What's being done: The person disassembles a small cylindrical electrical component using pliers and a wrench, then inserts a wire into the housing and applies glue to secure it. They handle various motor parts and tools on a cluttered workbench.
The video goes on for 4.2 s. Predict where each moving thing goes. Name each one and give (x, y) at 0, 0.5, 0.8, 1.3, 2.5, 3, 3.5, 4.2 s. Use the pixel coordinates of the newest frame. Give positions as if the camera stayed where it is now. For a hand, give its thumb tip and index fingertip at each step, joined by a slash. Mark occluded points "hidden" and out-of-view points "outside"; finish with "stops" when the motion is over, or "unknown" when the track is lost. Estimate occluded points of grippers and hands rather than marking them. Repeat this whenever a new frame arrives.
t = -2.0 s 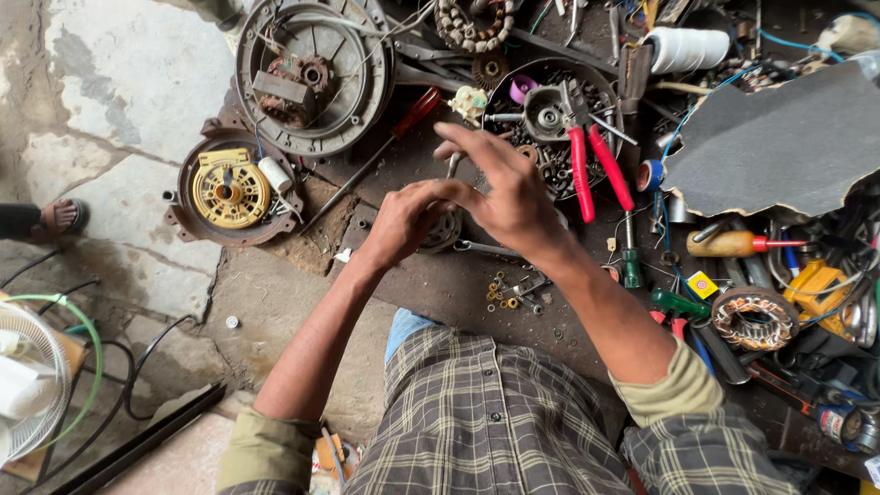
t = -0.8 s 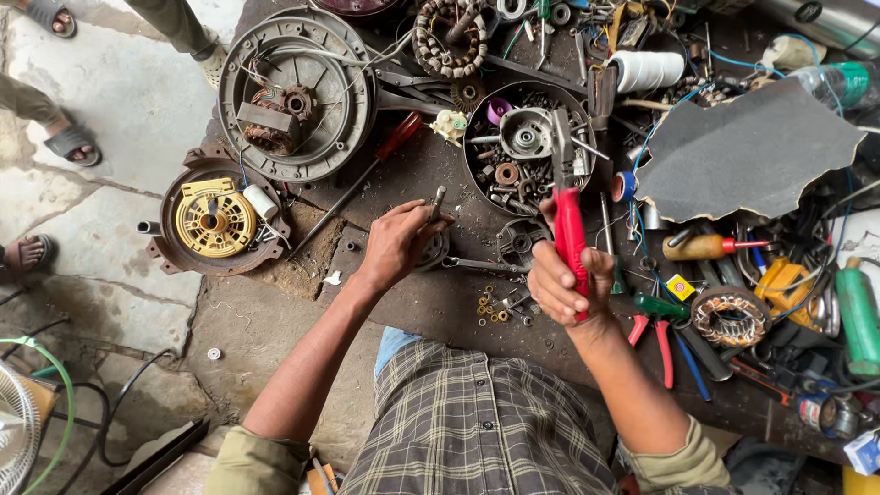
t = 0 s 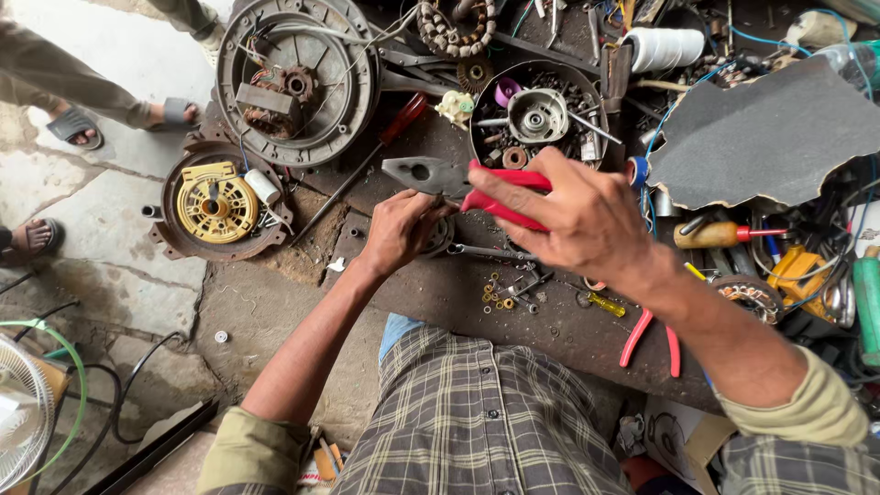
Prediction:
red-handled combination pliers: (474, 184) (484, 185) (490, 176) (508, 162) (487, 167) (467, 200) stops
steel punch rod: (439, 194) (435, 195) (433, 195) (432, 186) (331, 179) (334, 168) (339, 191) (381, 158)
silver motor end housing: (433, 234) (435, 233) (435, 235) (434, 235) (430, 221) (414, 223) (417, 217) (420, 217)
left hand: (441, 213)/(437, 206) (441, 217)/(442, 212) (444, 212)/(440, 207) (442, 211)/(447, 207) (365, 185)/(376, 182) (370, 189)/(371, 184) (376, 186)/(378, 178) (409, 180)/(405, 173)
right hand: (495, 221)/(474, 167) (496, 222)/(478, 168) (505, 217)/(496, 159) (517, 209)/(515, 145) (459, 199)/(469, 179) (443, 229)/(450, 218) (441, 230)/(444, 231) (439, 229)/(443, 213)

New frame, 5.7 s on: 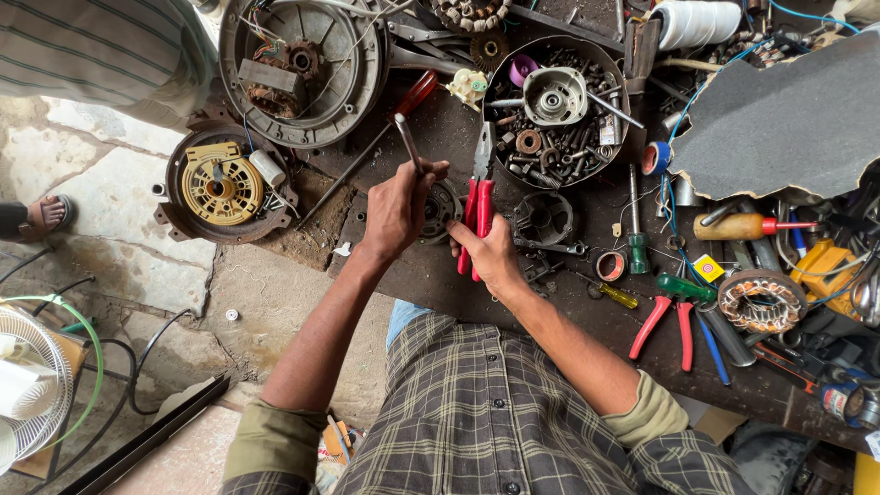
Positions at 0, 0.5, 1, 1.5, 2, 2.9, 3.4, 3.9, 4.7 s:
red-handled combination pliers: (480, 193) (478, 171) (445, 135) (442, 143) (461, 164) (534, 152) stops
steel punch rod: (411, 147) (416, 164) (420, 166) (424, 170) (383, 194) (305, 241) (366, 167) (381, 153) (387, 150)
silver motor end housing: (436, 210) (437, 214) (437, 214) (437, 214) (437, 214) (409, 227) (423, 226) stops
left hand: (431, 174)/(431, 165) (432, 183)/(442, 170) (433, 183)/(443, 170) (430, 187)/(430, 180) (440, 192)/(442, 181) (315, 242)/(327, 238) (402, 186)/(401, 178) (409, 184)/(410, 177) (411, 185)/(413, 181)
right hand: (449, 223)/(456, 205) (455, 207)/(473, 184) (474, 175)/(454, 86) (476, 191)/(445, 109) (498, 189)/(478, 123) (415, 266)/(414, 194) (429, 259)/(441, 201) stops

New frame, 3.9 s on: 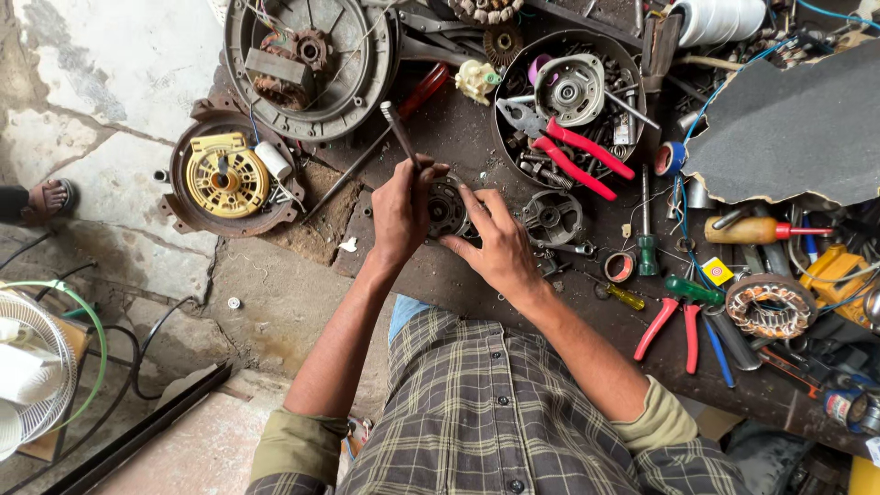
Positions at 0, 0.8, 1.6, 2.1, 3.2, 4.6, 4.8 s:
red-handled combination pliers: (551, 139) (551, 139) (551, 139) (551, 139) (433, 155) (609, 260) (619, 255)
steel punch rod: (401, 136) (407, 133) (403, 133) (428, 177) hidden (551, 64) (558, 73)
left hand: (428, 168)/(429, 161) (430, 169)/(432, 165) (431, 167)/(433, 163) (443, 185)/(452, 174) (451, 182)/(455, 171) (543, 95)/(521, 98) (550, 97)/(520, 100)
right hand: (444, 245)/(460, 186) (445, 246)/(463, 187) (444, 246)/(464, 188) (457, 242)/(475, 188) (466, 208)/(460, 110) (601, 284)/(604, 260) (603, 272)/(596, 272)

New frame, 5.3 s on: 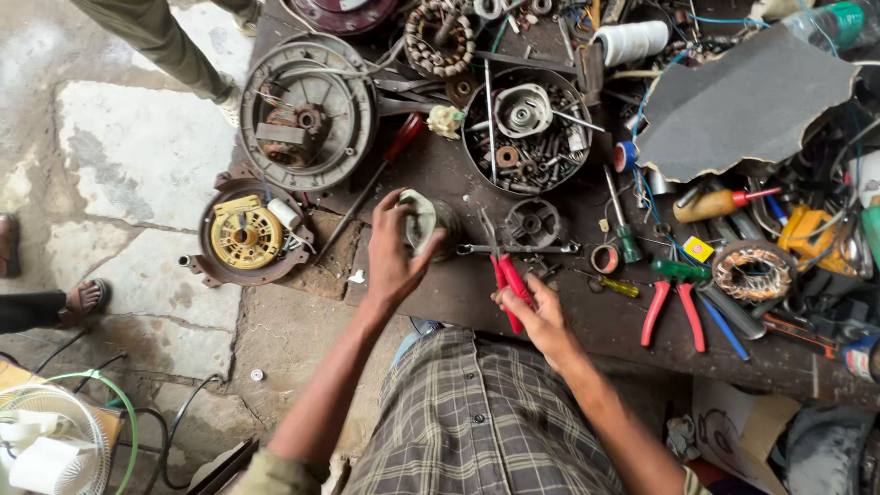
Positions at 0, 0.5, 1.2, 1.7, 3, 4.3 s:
red-handled combination pliers: (503, 268) (415, 331) (383, 365) (481, 311) (607, 283) (607, 283)
silver motor end housing: (419, 224) (356, 310) (340, 329) (352, 316) (423, 338) (419, 372)
left hand: (437, 230)/(407, 199) (402, 327)/(329, 299) (326, 352)/(319, 312) (310, 312)/(352, 303) (426, 382)/(400, 350) (401, 383)/(399, 370)
right hand: (506, 291)/(500, 281) (425, 366)/(430, 343) (399, 390)/(412, 377) (484, 337)/(504, 328) (449, 369)/(445, 334) (431, 383)/(427, 375)

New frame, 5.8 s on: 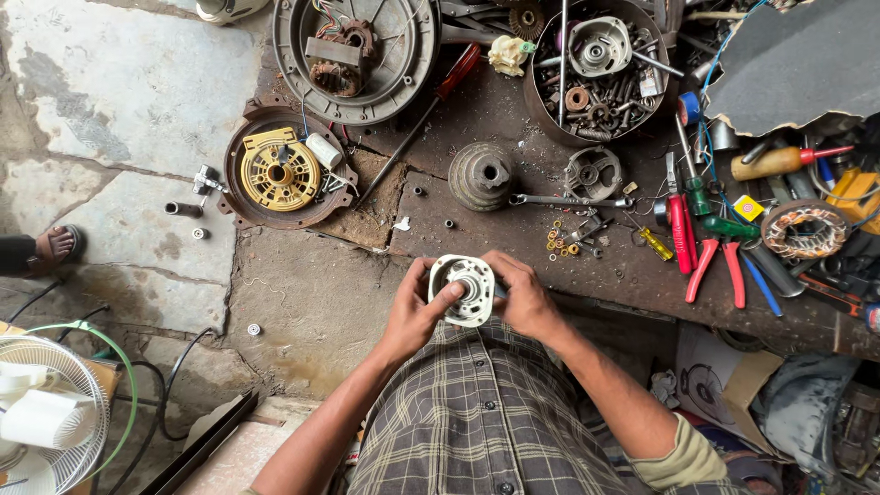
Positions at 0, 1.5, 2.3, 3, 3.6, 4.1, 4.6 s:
left hand: (458, 286)/(449, 268) (456, 282)/(449, 267) (459, 279)/(452, 265) (465, 281)/(456, 269) (468, 275)/(469, 260) stops

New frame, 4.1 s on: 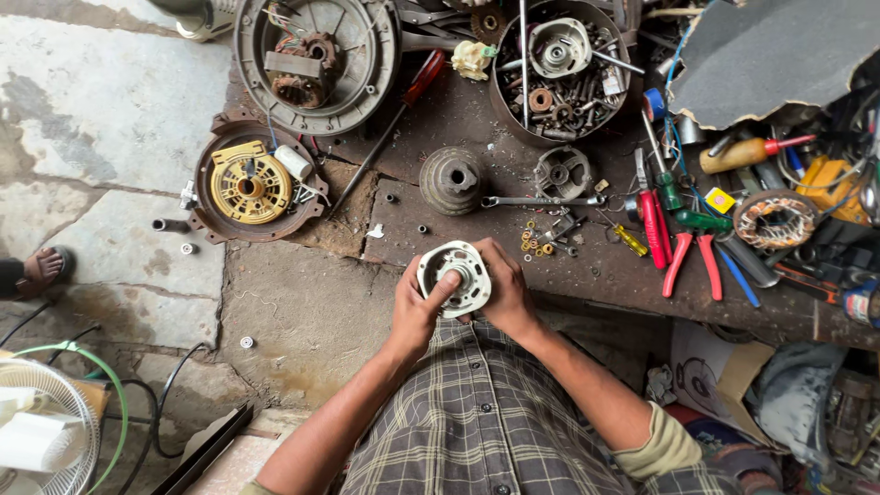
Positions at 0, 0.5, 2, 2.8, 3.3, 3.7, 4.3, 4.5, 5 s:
silver motor end housing: (454, 279) (450, 276) (459, 286) (453, 267) (473, 263) (478, 237) stops
small dark metal retaining ring: hidden hidden hidden hidden (518, 263) (484, 275) (468, 284) (466, 289) (468, 300)
left hand: (454, 275)/(453, 262) (455, 276)/(453, 263) (460, 284)/(458, 270) (442, 261)/(444, 256) (462, 257)/(459, 255) (475, 275)/(469, 260) (458, 299)/(460, 285) (460, 302)/(459, 293) (462, 308)/(463, 307)
right hand: (457, 284)/(465, 262) (466, 287)/(466, 258) (471, 292)/(470, 273) (457, 279)/(463, 248) (508, 263)/(506, 256) (503, 276)/(501, 271) (488, 280)/(480, 267) (478, 289)/(469, 276) (476, 292)/(481, 300)

